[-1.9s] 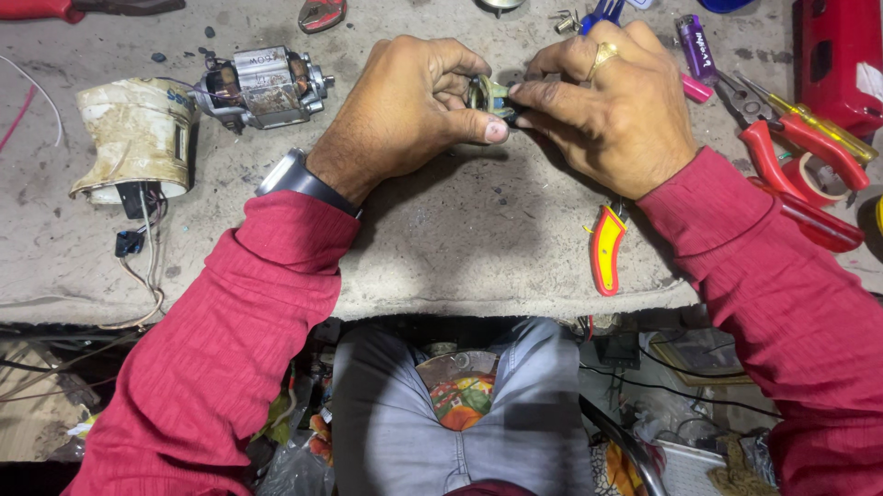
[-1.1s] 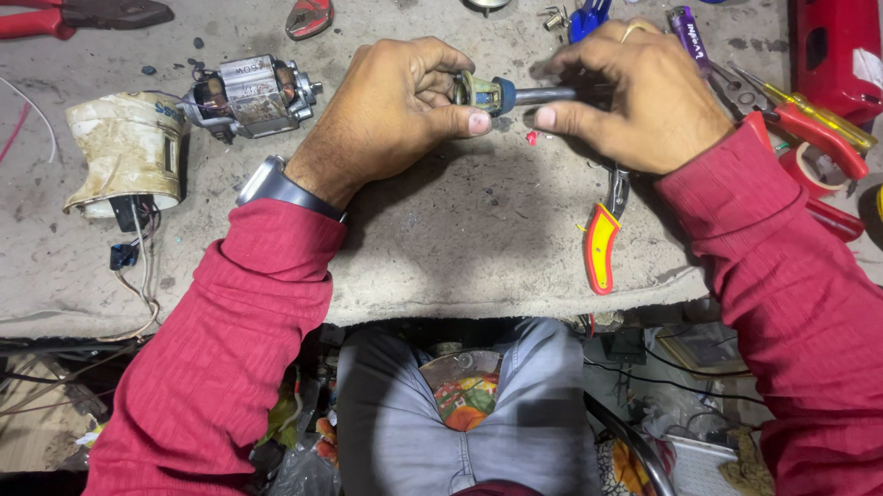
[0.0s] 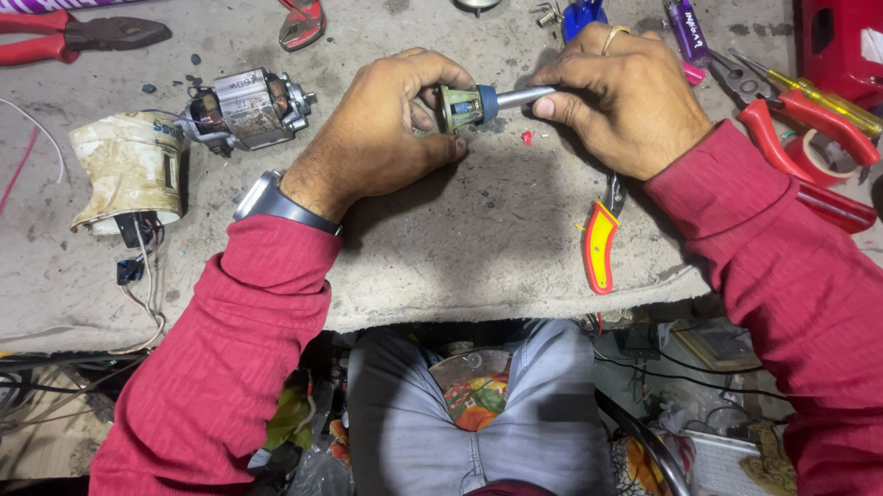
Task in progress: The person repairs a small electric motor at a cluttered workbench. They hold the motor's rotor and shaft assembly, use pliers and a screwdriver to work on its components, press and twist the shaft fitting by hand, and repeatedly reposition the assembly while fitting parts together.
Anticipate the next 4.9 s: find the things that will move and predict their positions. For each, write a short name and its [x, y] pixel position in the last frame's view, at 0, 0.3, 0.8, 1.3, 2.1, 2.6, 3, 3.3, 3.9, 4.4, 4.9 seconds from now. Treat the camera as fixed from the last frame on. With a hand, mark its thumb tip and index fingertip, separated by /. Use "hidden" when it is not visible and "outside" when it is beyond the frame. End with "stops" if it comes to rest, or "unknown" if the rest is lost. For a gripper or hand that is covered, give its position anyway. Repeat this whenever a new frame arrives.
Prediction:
metal shaft assembly with green and blue coupling: [524, 96] [521, 95] [516, 100] [518, 99] [524, 73] [524, 66] stops
left hand: [463, 149]/[469, 95] [464, 147]/[465, 93] [469, 137]/[460, 97] [468, 139]/[455, 70] [450, 107]/[439, 50] [454, 110]/[439, 56] [452, 111]/[437, 55] [450, 113]/[436, 58] [451, 115]/[437, 61] [456, 116]/[445, 63] [450, 119]/[434, 69]
right hand: [539, 109]/[534, 84] [538, 106]/[536, 87] [536, 107]/[533, 89] [539, 102]/[544, 88] [626, 71]/[622, 51] [638, 17]/[636, 39] [630, 17]/[636, 41] [638, 25]/[643, 32] [643, 13]/[648, 23] [644, 2]/[643, 30] [639, 2]/[643, 37]

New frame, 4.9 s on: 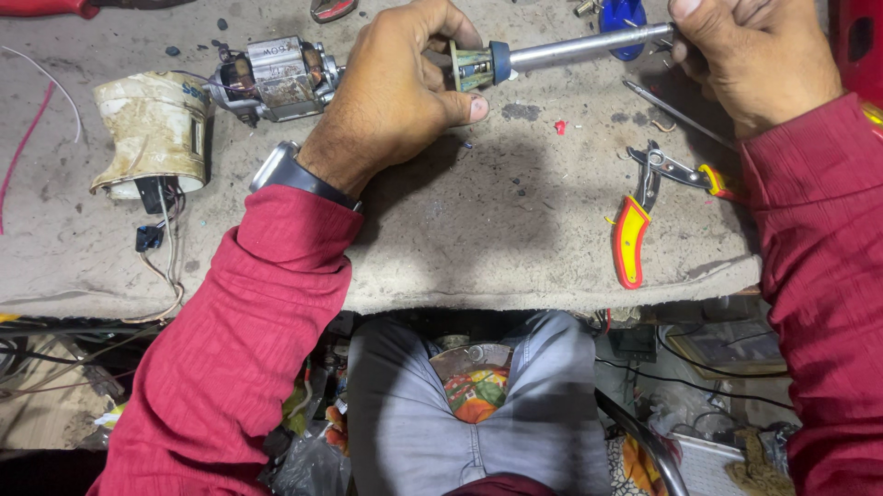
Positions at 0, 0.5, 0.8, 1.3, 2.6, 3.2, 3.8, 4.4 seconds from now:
metal shaft assembly with green and blue coupling: [557, 51] [550, 49] [552, 56] [549, 59] [546, 59] [548, 67] [542, 85] [544, 64]
left hand: [480, 105]/[469, 52] [460, 92]/[454, 58] [461, 101]/[451, 65] [460, 104]/[449, 64] [460, 102]/[451, 59] [461, 107]/[451, 70] [458, 105]/[450, 71] [458, 105]/[443, 76]
right hand: outside/[682, 34] [665, 19]/[662, 37] [661, 26]/[674, 19] [675, 9]/[681, 40] [681, 27]/[682, 27] [686, 4]/[688, 63] [661, 55]/[667, 45] [697, 39]/[692, 49]

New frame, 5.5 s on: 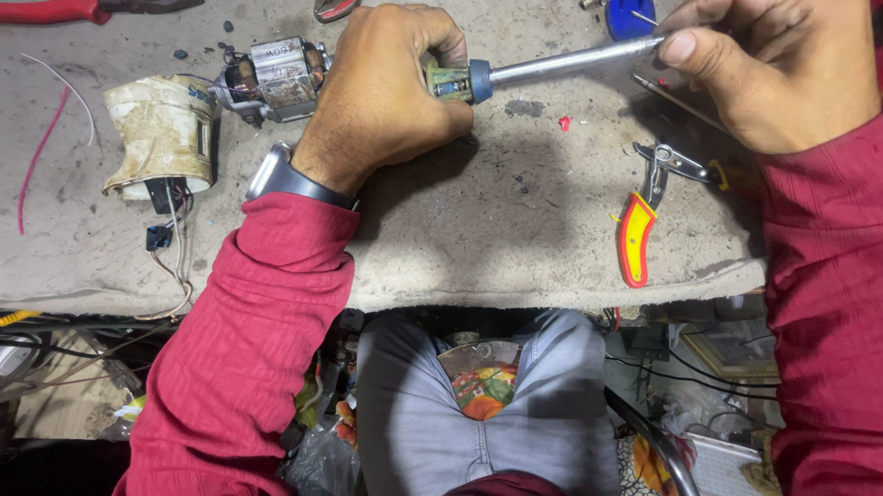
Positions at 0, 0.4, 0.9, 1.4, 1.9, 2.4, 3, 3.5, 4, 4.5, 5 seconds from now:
left hand: [458, 104]/[442, 73] [454, 102]/[442, 71] [455, 105]/[444, 66] [455, 95]/[443, 65] [455, 98]/[447, 61] [459, 94]/[450, 58] [461, 95]/[449, 57] [455, 92]/[449, 56] [450, 88]/[446, 55] [450, 90]/[446, 9] [446, 87]/[440, 5]
right hand: [668, 39]/[677, 41] [682, 29]/[695, 53] [684, 1]/[702, 69] [674, 36]/[675, 18] [665, 63]/[668, 42] [675, 40]/[677, 66] [672, 51]/[677, 49] [678, 28]/[669, 68] [667, 41]/[658, 64] [665, 52]/[659, 61] [660, 51]/[664, 50]

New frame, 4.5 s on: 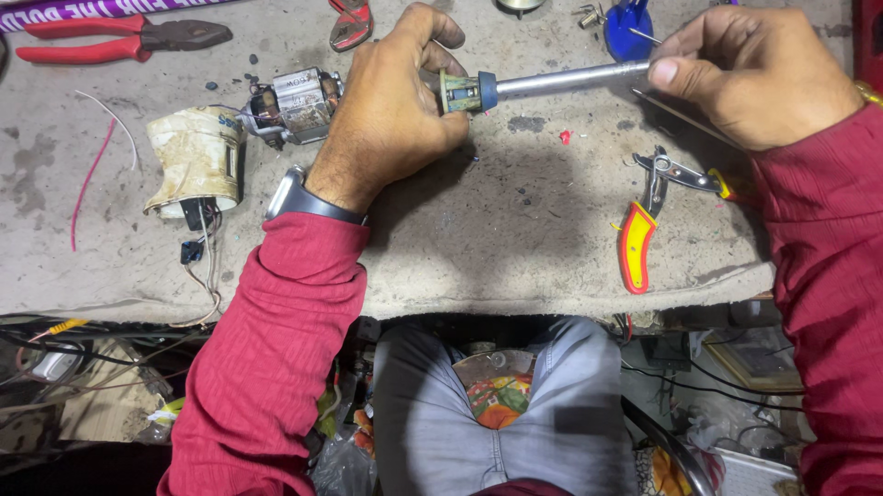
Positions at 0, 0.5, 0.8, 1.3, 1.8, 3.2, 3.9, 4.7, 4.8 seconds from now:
metal shaft assembly with green and blue coupling: [546, 83] [547, 78] [546, 75] [562, 69] [565, 68] [579, 67] [574, 66] [567, 44] [565, 44]
left hand: [457, 109]/[451, 35] [453, 107]/[446, 32] [455, 104]/[449, 32] [476, 108]/[461, 34] [488, 106]/[470, 33] [504, 110]/[480, 24] [497, 115]/[473, 32] [481, 95]/[449, 17] [478, 97]/[448, 23]
right hand: [663, 66]/[659, 74] [657, 66]/[662, 64] [662, 47]/[655, 76] [672, 61]/[680, 43] [686, 31]/[681, 59] [686, 54]/[683, 52] [692, 28]/[691, 67] [677, 32]/[675, 13] [677, 32]/[677, 12]

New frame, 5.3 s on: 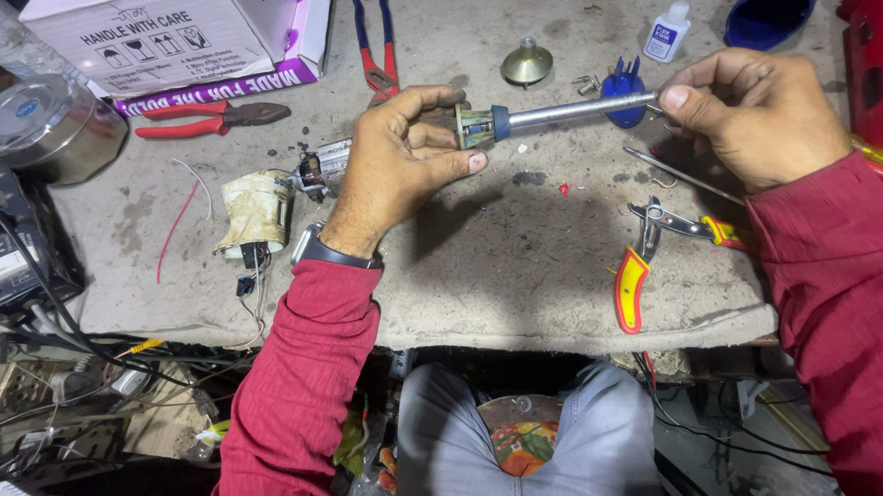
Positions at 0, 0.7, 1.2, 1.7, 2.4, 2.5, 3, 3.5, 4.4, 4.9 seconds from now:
metal shaft assembly with green and blue coupling: [557, 113] [557, 115] [555, 116] [554, 115] [545, 119] [545, 119] [544, 122] [544, 121] [539, 133] [539, 131]
left hand: [479, 161]/[459, 93] [478, 162]/[459, 94] [478, 162]/[460, 96] [475, 161]/[458, 96] [470, 158]/[455, 102] [469, 158]/[453, 103] [470, 160]/[455, 105] [469, 156]/[453, 98] [466, 167]/[458, 112] [467, 168]/[459, 115]
right hand: [665, 97]/[669, 96] [669, 91]/[670, 113] [671, 87]/[667, 115] [670, 91]/[666, 108] [665, 92]/[654, 116] [667, 100]/[659, 112] [664, 101]/[658, 120] [667, 114]/[666, 120] [649, 126]/[650, 133] [653, 116]/[654, 137]

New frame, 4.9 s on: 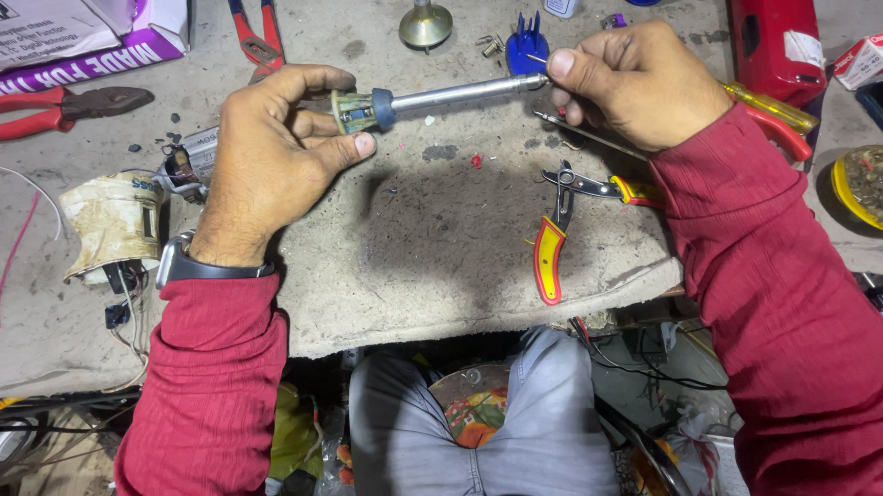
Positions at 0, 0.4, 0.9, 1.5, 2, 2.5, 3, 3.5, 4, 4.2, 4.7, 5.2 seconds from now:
right hand: [552, 74]/[556, 97] [556, 71]/[562, 96] [559, 76]/[562, 90] [559, 78]/[561, 86] [567, 41]/[560, 90] [553, 87]/[556, 97] [561, 65]/[563, 90] [563, 72]/[561, 94] [559, 79]/[560, 99] [558, 87]/[560, 89] [556, 63]/[553, 79] [554, 70]/[552, 80]

